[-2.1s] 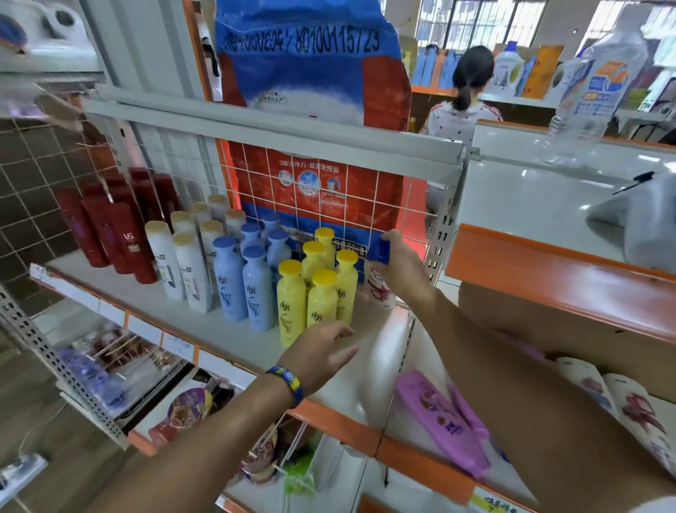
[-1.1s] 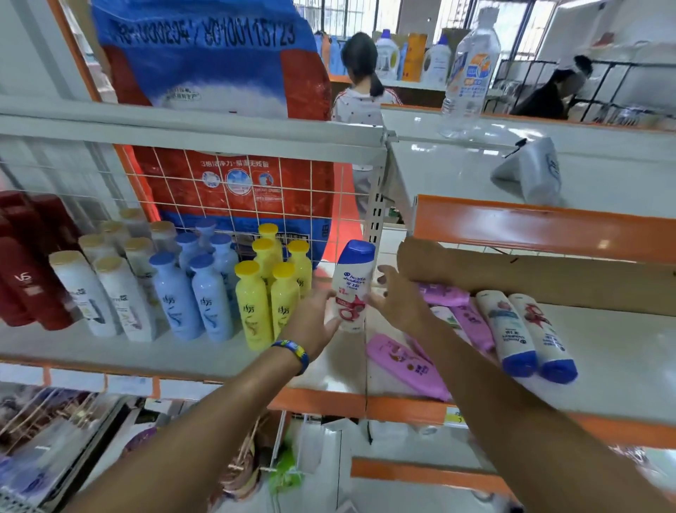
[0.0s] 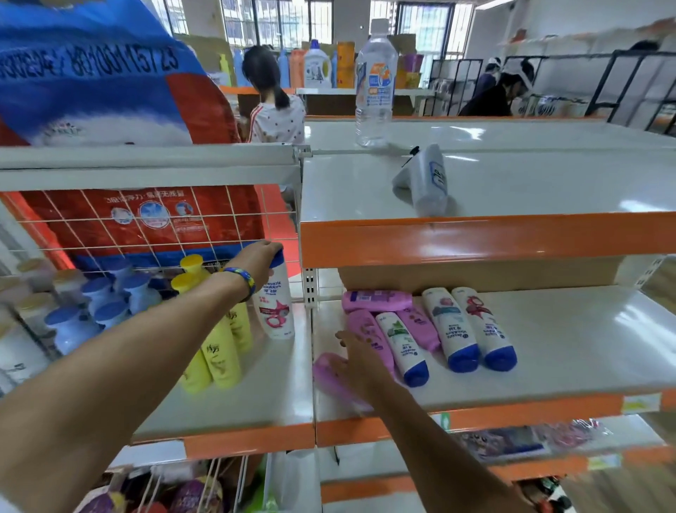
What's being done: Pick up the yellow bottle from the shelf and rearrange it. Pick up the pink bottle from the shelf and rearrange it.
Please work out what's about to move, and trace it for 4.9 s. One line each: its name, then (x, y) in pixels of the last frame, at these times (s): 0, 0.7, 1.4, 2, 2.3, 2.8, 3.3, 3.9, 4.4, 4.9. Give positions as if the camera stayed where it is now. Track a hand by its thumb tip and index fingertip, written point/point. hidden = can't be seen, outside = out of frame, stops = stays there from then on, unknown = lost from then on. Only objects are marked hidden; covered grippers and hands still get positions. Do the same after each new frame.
white shampoo bottle with blue cap and red print: (484, 327) (484, 327) (484, 327) (484, 327) (486, 314) (488, 318) (510, 328) (575, 308) (573, 320) (570, 314)
white shampoo bottle with blue cap and teal print: (450, 329) (450, 329) (450, 329) (450, 329) (450, 329) (460, 329) (458, 329) (521, 330) (518, 335) (505, 332)
left hand: (267, 266)/(275, 257) (270, 272)/(276, 250) (347, 329)/(350, 298) (433, 349)/(430, 325) (445, 340)/(461, 319) (473, 353)/(482, 332) (475, 343)/(496, 331) (536, 355)/(535, 316) (557, 358)/(518, 311) (542, 341)/(512, 312)
right hand: (330, 352)/(334, 330) (346, 352)/(352, 340) (385, 359)/(401, 332) (464, 346)/(472, 327) (480, 340)/(480, 321) (496, 337)/(514, 321) (522, 355)/(546, 340) (584, 302)/(612, 274) (568, 323)/(585, 314) (556, 332)/(575, 326)

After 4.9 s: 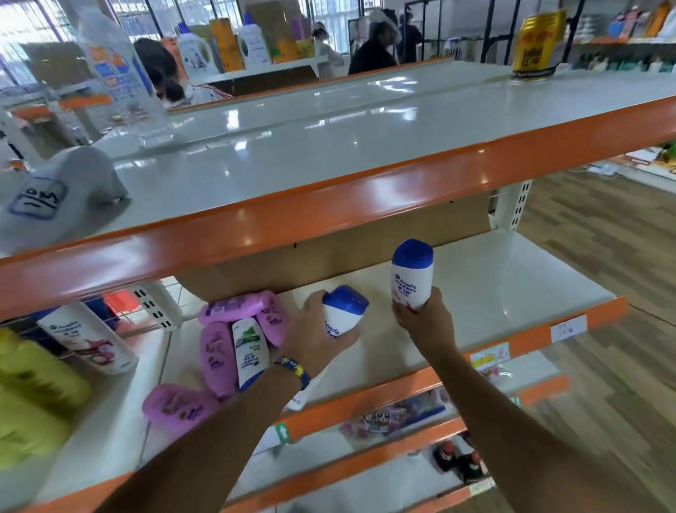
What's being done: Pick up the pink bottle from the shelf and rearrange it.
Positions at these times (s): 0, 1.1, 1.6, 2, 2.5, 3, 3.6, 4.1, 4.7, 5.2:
white shampoo bottle with blue cap and red print: (88, 337) (88, 337) (88, 337) (88, 337) (88, 337) (88, 337) (88, 337) (88, 337) (88, 337) (63, 304)
white shampoo bottle with blue cap and red print: (412, 281) (178, 335) (104, 376) (77, 371) (68, 370) (58, 358) (44, 364) (47, 363) (63, 360) (80, 351)
white shampoo bottle with blue cap and teal print: (338, 319) (78, 404) (19, 434) outside outside outside outside outside outside outside
left hand: (360, 325)/(334, 299) (89, 392)/(43, 369) (26, 421)/outside (13, 423)/outside (20, 419)/outside (22, 419)/outside (18, 421)/outside (21, 418)/outside (26, 417)/outside (21, 415)/outside
right hand: (392, 306)/(413, 294) (150, 353)/(181, 331) (89, 396)/(106, 371) (61, 393)/(85, 360) (59, 399)/(75, 368) (69, 364)/(75, 372) (28, 396)/(78, 367) (57, 392)/(67, 374) (91, 391)/(94, 365) (78, 355)/(94, 326)

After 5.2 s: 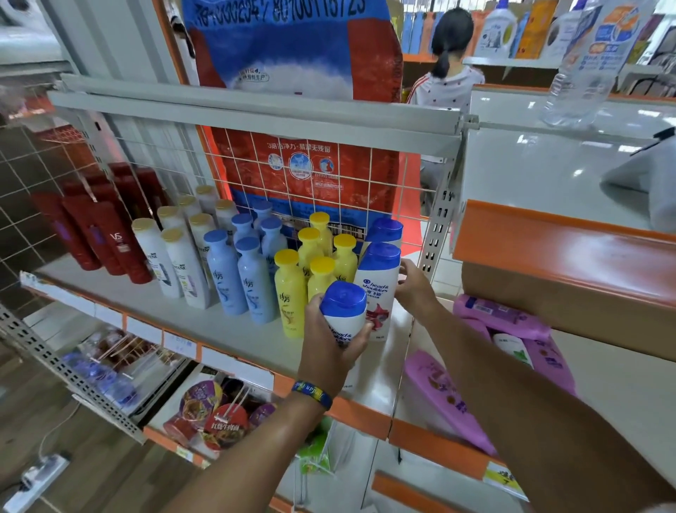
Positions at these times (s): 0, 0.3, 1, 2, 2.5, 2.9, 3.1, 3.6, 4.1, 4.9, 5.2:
white shampoo bottle with blue cap and red print: (382, 235) (384, 234) (409, 261) (432, 282) stops
white shampoo bottle with blue cap and teal print: (343, 323) (343, 322) (343, 323) (355, 315) (377, 302) (377, 310) stops
white shampoo bottle with blue cap and green print: (513, 351) (513, 351) (513, 351) (513, 351) (513, 351) (513, 351) (513, 351) (513, 351) (531, 361) (619, 410) outside
pink bottle: (448, 400) (448, 400) (448, 400) (448, 400) (448, 400) (448, 400) (448, 400) (461, 411) (460, 389) (458, 355) (462, 346)
pink bottle: (475, 330) (475, 330) (475, 330) (475, 330) (475, 330) (475, 330) (475, 330) (475, 330) (490, 350) (554, 388) (611, 415)
pink bottle: (551, 364) (551, 364) (551, 364) (551, 364) (551, 364) (551, 364) (551, 364) (551, 364) (551, 364) (589, 354) (590, 350)
left hand: (374, 324)/(336, 289) (369, 327)/(332, 293) (365, 330)/(329, 294) (378, 339)/(344, 312) (404, 330)/(366, 307) (393, 372)/(366, 352) (408, 392)/(405, 361) (452, 418)/(464, 383) (442, 394)/(455, 367) (477, 383)/(456, 352) (487, 373)/(457, 338)
right hand: (376, 283)/(389, 264) (380, 283)/(385, 276) (399, 293)/(417, 283) (385, 314)/(400, 302) (494, 345)/(495, 338) (517, 362)/(520, 348) (511, 373)/(514, 362) (542, 400)/(552, 375) (494, 390)/(491, 351) (530, 394)/(529, 359) (584, 417)/(583, 381)

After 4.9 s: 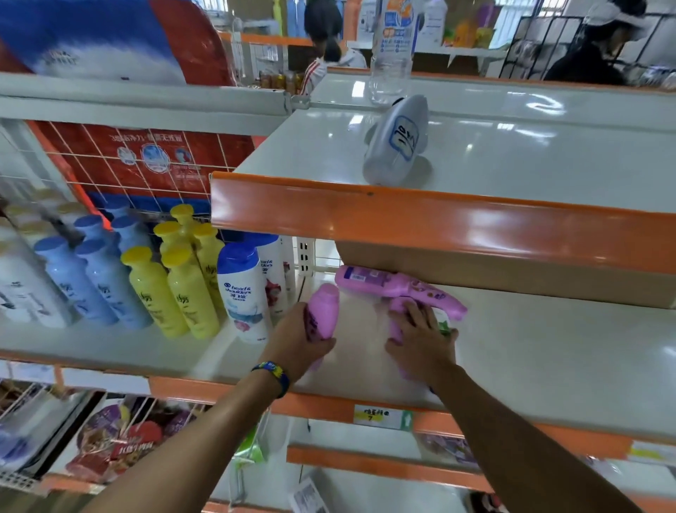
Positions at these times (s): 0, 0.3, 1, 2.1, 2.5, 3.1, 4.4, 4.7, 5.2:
white shampoo bottle with blue cap and green print: (444, 336) (485, 346) (485, 357) stops
pink bottle: (320, 319) (326, 311) (309, 320) (305, 314) (310, 316) (311, 315) (311, 314) (316, 302) (337, 292)
pink bottle: (370, 281) (370, 281) (365, 287) (366, 277) (350, 271) (331, 260) (333, 250) stops
pink bottle: (401, 330) (444, 342) stops
left hand: (338, 340)/(319, 317) (347, 329)/(322, 305) (332, 338)/(306, 308) (328, 323)/(299, 302) (330, 318)/(304, 294) (330, 317)/(307, 293) (320, 316)/(314, 290) (327, 302)/(312, 283) (325, 307)/(319, 285)
right hand: (391, 340)/(392, 311) (432, 348)/(433, 320) (381, 309)/(392, 291) (352, 299)/(366, 276) (347, 289)/(351, 281) (325, 279)/(333, 261) (320, 342)/(321, 322) (301, 344)/(322, 321) (326, 320)/(337, 303)

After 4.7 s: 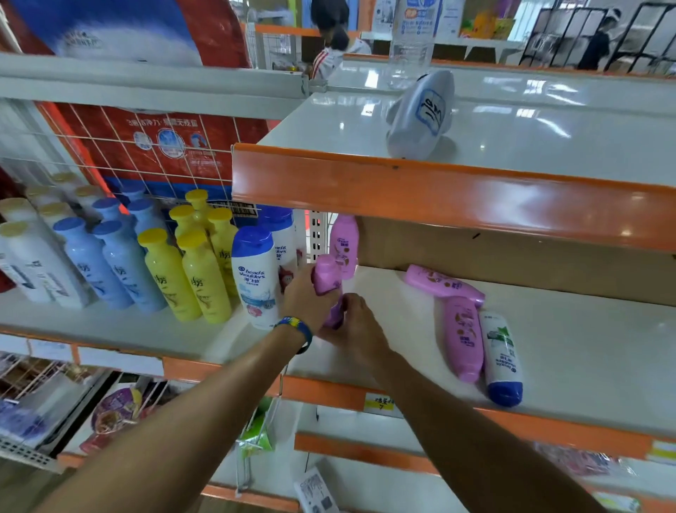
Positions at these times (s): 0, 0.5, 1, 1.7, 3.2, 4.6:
pink bottle: (328, 289) (350, 281) (344, 264) (340, 257) stops
pink bottle: (463, 338) (463, 338) (463, 338) (463, 338) (507, 330) (472, 331)
left hand: (340, 288)/(325, 270) (339, 293)/(332, 272) (332, 314)/(328, 288) (348, 328)/(343, 307) (450, 351)/(426, 331) (410, 337)/(399, 306)
right hand: (313, 331)/(334, 309) (338, 308)/(349, 291) (341, 291)/(350, 277) (378, 305)/(379, 285) (495, 323)/(498, 300) (455, 296)/(459, 273)

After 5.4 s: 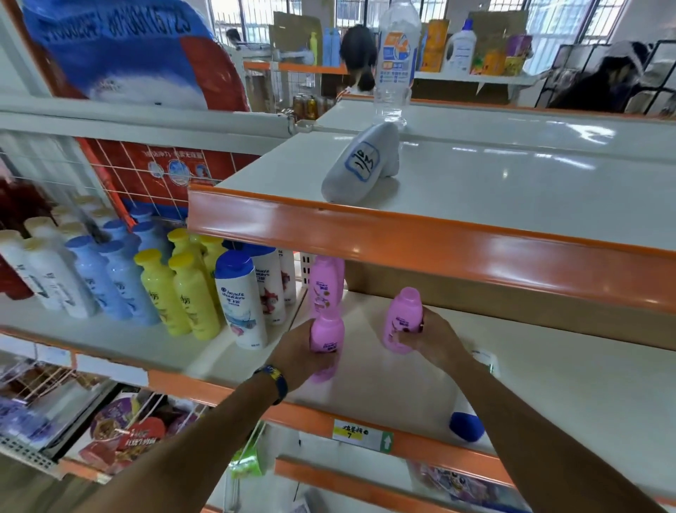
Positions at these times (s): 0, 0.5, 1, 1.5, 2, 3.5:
pink bottle: (326, 343) (293, 349) (285, 353) (284, 354) (297, 338) (315, 325)
pink bottle: (402, 319) (353, 315) (314, 306) (306, 300) (303, 294) (303, 294)
left hand: (337, 358)/(332, 334) (302, 360)/(293, 340) (289, 364)/(284, 343) (290, 361)/(283, 341) (297, 341)/(295, 315) (314, 379)/(313, 376)
right hand: (396, 342)/(397, 316) (347, 341)/(355, 312) (314, 329)/(326, 305) (312, 326)/(328, 306) (328, 346)/(337, 334) (330, 365)/(343, 346)

